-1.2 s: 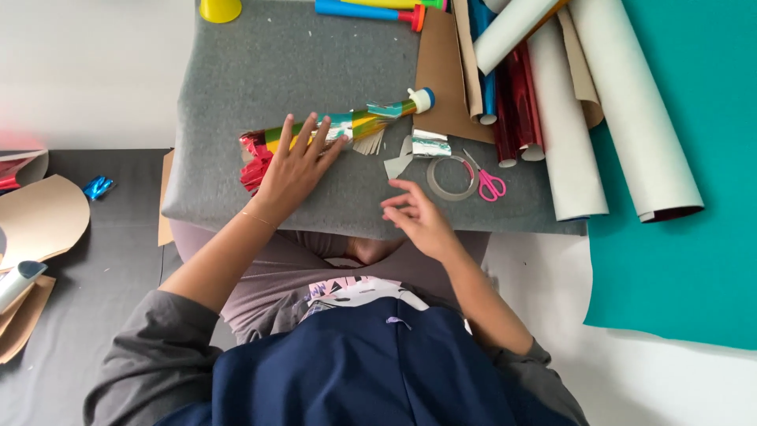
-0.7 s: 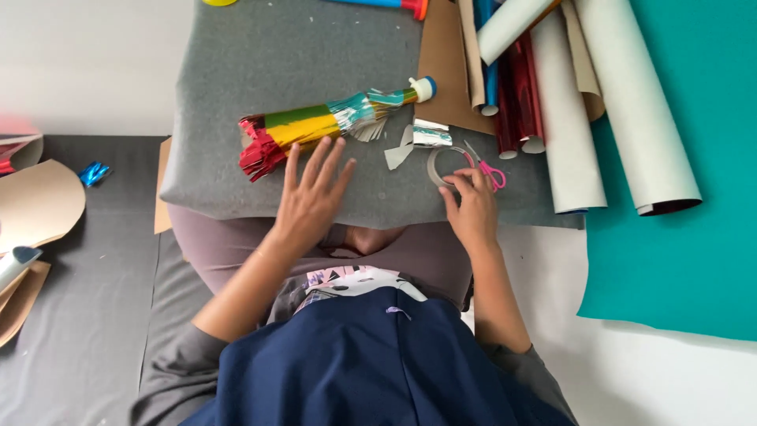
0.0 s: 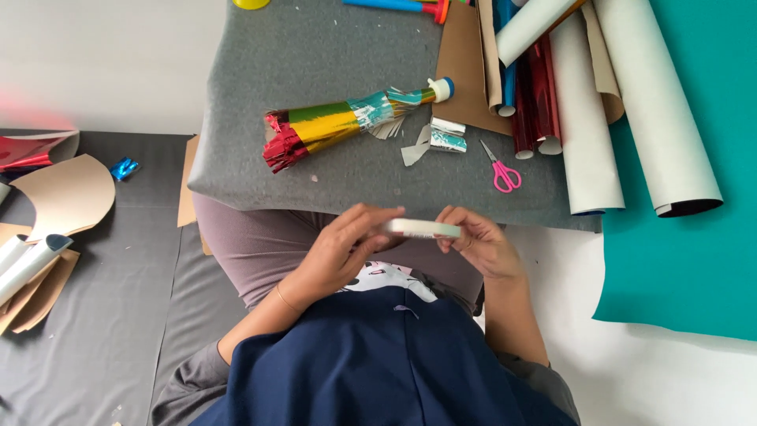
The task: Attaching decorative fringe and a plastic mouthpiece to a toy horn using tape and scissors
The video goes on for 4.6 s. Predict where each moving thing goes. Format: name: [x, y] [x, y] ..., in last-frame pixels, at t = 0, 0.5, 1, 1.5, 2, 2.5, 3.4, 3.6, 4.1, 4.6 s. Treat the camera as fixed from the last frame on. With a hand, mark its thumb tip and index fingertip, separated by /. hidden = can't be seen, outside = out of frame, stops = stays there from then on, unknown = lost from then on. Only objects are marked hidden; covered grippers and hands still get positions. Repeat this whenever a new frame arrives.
roll of clear tape: [423, 228] [395, 213] [386, 197] [385, 188] [385, 187] [390, 184] [381, 195] [388, 204] [397, 206] [408, 185]
left hand: [387, 235]/[402, 210] [391, 239]/[399, 219] [392, 229]/[400, 211] [392, 221]/[406, 210] [387, 219]/[409, 210] [392, 214]/[412, 206] [407, 221]/[396, 170] [411, 235]/[407, 189] [411, 226]/[408, 176] [412, 188]/[419, 147]
right hand: [452, 235]/[444, 236] [414, 240]/[418, 211] [419, 216]/[423, 201] [423, 211]/[430, 197] [428, 209]/[439, 196] [429, 206]/[446, 190] [424, 193]/[430, 203] [421, 191]/[430, 196] [485, 164]/[493, 157] [501, 185]/[501, 174]

